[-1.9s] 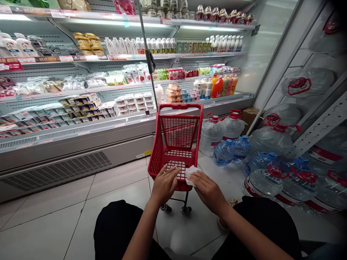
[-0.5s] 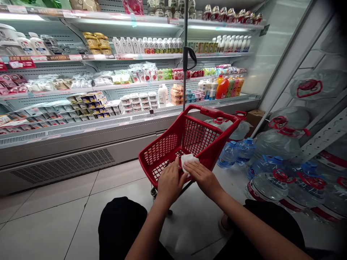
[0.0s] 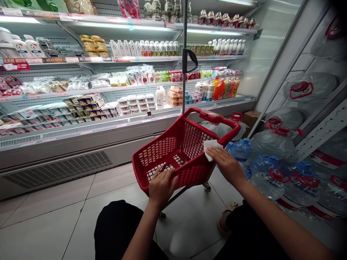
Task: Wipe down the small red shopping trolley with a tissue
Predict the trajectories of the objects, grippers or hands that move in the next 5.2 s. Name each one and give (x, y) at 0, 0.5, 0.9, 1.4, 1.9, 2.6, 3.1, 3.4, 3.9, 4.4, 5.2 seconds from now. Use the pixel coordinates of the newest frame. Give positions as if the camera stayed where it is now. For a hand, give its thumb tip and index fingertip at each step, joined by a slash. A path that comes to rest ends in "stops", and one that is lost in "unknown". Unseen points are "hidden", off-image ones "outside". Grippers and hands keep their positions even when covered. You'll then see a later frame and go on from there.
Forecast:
small red shopping trolley: (182, 155) (181, 157) (181, 156) (180, 155) (177, 156) (180, 154) (188, 153) (196, 154) (200, 155) (198, 154) (200, 149)
white tissue: (211, 148) (222, 143) (189, 165) (189, 166) (197, 151) (177, 162) (195, 155) (175, 160) (170, 164) (189, 163) (174, 174)
left hand: (176, 176)/(177, 170) (178, 174)/(185, 164) (184, 174)/(192, 162) (181, 171)/(188, 162) (193, 157)/(198, 147) (175, 169)/(182, 158) (196, 163)/(200, 152) (174, 168)/(179, 156) (166, 173)/(172, 160) (187, 172)/(194, 160) (172, 184)/(179, 170)
right hand: (219, 159)/(206, 150) (231, 154)/(217, 143) (194, 176)/(183, 169) (211, 153)/(205, 142) (200, 162)/(200, 146) (203, 154)/(199, 146) (202, 151)/(198, 149) (210, 152)/(205, 153) (207, 158)/(201, 159) (205, 158)/(199, 156) (187, 162)/(184, 156)

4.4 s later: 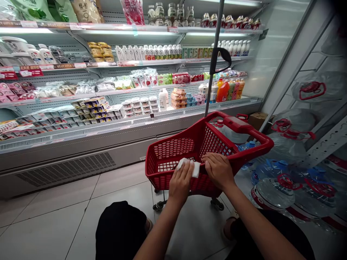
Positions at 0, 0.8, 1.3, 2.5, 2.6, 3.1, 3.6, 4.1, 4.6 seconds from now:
small red shopping trolley: (200, 157) (201, 152) (203, 153) (195, 152) stops
white tissue: (190, 167) (175, 178) (168, 170) (190, 178) (191, 179) (188, 179) (195, 184) (186, 174) (183, 176)
left hand: (188, 175)/(195, 163) (172, 188)/(179, 174) (165, 177)/(172, 169) (187, 186)/(193, 176) (187, 187)/(194, 177) (188, 186)/(194, 177) (193, 193)/(198, 184) (186, 185)/(193, 175) (183, 186)/(191, 176)
right hand: (207, 162)/(200, 160) (188, 166)/(185, 159) (197, 173)/(191, 177) (204, 177)/(195, 166) (207, 178)/(198, 168) (210, 177)/(200, 169) (214, 178)/(202, 171) (221, 177)/(209, 171) (206, 182)/(199, 168)

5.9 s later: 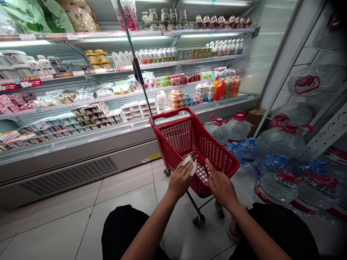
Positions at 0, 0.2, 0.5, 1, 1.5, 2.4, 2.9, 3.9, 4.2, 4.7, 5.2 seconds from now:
white tissue: (190, 164) (202, 173) (204, 167) (191, 159) (171, 148) (192, 157) (179, 150) (185, 152) (192, 160) (201, 168) (184, 162)
left hand: (192, 174)/(196, 165) (202, 185)/(207, 175) (204, 178)/(208, 167) (191, 170)/(195, 160) (171, 157)/(176, 148) (191, 168)/(195, 158) (176, 158)/(182, 149) (185, 161)/(190, 151) (190, 170)/(195, 161) (201, 179)/(205, 168) (185, 173)/(189, 164)
right hand: (211, 177)/(208, 160) (218, 178)/(213, 161) (216, 173)/(209, 168) (207, 177)/(208, 178) (215, 177)/(217, 176) (199, 169)/(200, 159) (202, 172)/(200, 157) (210, 173)/(216, 176) (206, 178)/(207, 174) (206, 179)/(210, 179) (213, 183)/(211, 165)

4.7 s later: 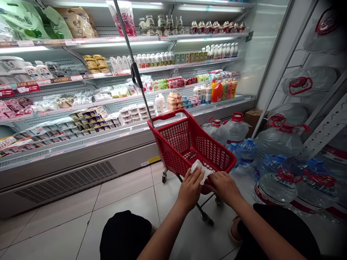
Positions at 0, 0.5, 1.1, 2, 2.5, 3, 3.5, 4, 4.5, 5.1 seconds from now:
small red shopping trolley: (190, 151) (191, 151) (193, 153) (197, 157) (193, 156) (195, 155) (197, 157) (202, 157) stops
white tissue: (201, 171) (184, 165) (177, 173) (183, 183) (167, 177) (172, 182) (154, 179) (175, 174) (175, 174) (192, 168)
left hand: (201, 182)/(205, 171) (185, 177)/(189, 166) (179, 184)/(183, 172) (180, 194)/(187, 181) (170, 189)/(171, 175) (171, 195)/(175, 180) (156, 191)/(157, 178) (175, 185)/(179, 171) (173, 185)/(179, 171) (186, 178)/(196, 166)
right hand: (207, 182)/(210, 181) (213, 186)/(211, 168) (204, 194)/(201, 174) (189, 203)/(189, 178) (189, 192)/(189, 166) (190, 194)/(188, 169) (196, 185)/(189, 165) (196, 186)/(190, 166) (201, 181)/(197, 161) (201, 181)/(195, 161)

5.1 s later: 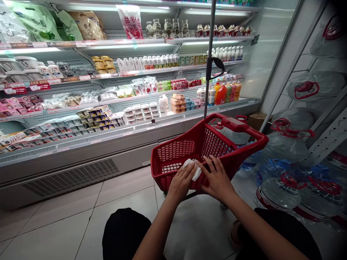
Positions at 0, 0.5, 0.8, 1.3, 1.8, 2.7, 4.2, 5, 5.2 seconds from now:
small red shopping trolley: (204, 157) (203, 158) (201, 157) (198, 157) (202, 155) (203, 156) (210, 156) stops
white tissue: (192, 168) (185, 171) (178, 171) (199, 162) (213, 157) (209, 159) (175, 166) (166, 164) (173, 171)
left hand: (187, 178)/(197, 167) (182, 181)/(187, 168) (174, 182)/(182, 169) (197, 172)/(201, 159) (214, 166)/(217, 153) (208, 167)/(213, 157) (172, 175)/(178, 163) (164, 172)/(165, 161) (173, 178)/(178, 166)
right hand: (201, 181)/(196, 161) (195, 185)/(193, 162) (207, 175)/(205, 155) (209, 173)/(207, 153) (220, 168)/(219, 148) (226, 169)/(222, 150) (202, 179)/(190, 164) (205, 176)/(196, 161) (204, 175)/(199, 159)

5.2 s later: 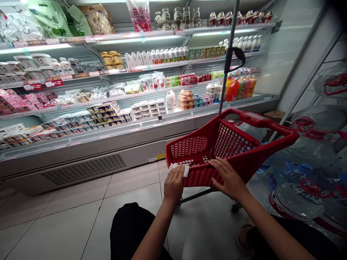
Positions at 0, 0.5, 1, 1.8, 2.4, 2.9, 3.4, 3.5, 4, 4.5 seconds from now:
small red shopping trolley: (223, 154) (230, 154) (231, 155) (223, 156) (209, 152) (206, 152) (212, 153) (215, 153) (210, 155) (206, 155)
white tissue: (180, 170) (199, 180) (243, 161) (247, 153) (197, 185) (209, 175) (205, 181) (218, 183) (233, 183) (227, 184)
left hand: (180, 176)/(186, 165) (199, 188)/(198, 170) (202, 188)/(197, 167) (191, 185)/(187, 169) (192, 189)/(187, 170) (188, 182)/(184, 163) (197, 182)/(198, 165) (194, 181)/(196, 165) (191, 180)/(190, 173) (213, 201)/(216, 182)
right hand: (213, 176)/(209, 159) (204, 183)/(194, 172) (259, 173)/(242, 163) (261, 166)/(245, 156) (206, 198)/(192, 188) (221, 190)/(206, 178) (214, 194)/(200, 180) (230, 199)/(213, 183) (249, 203)/(231, 186) (237, 205)/(223, 188)

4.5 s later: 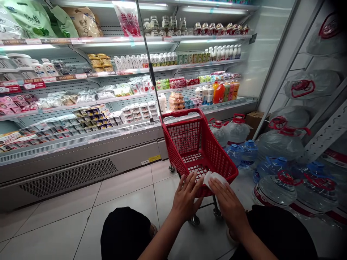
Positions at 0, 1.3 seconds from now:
white tissue: (214, 180) (238, 170)
left hand: (202, 197)/(204, 179) (179, 163)/(179, 151)
right hand: (223, 198)/(210, 184) (243, 182)/(236, 167)

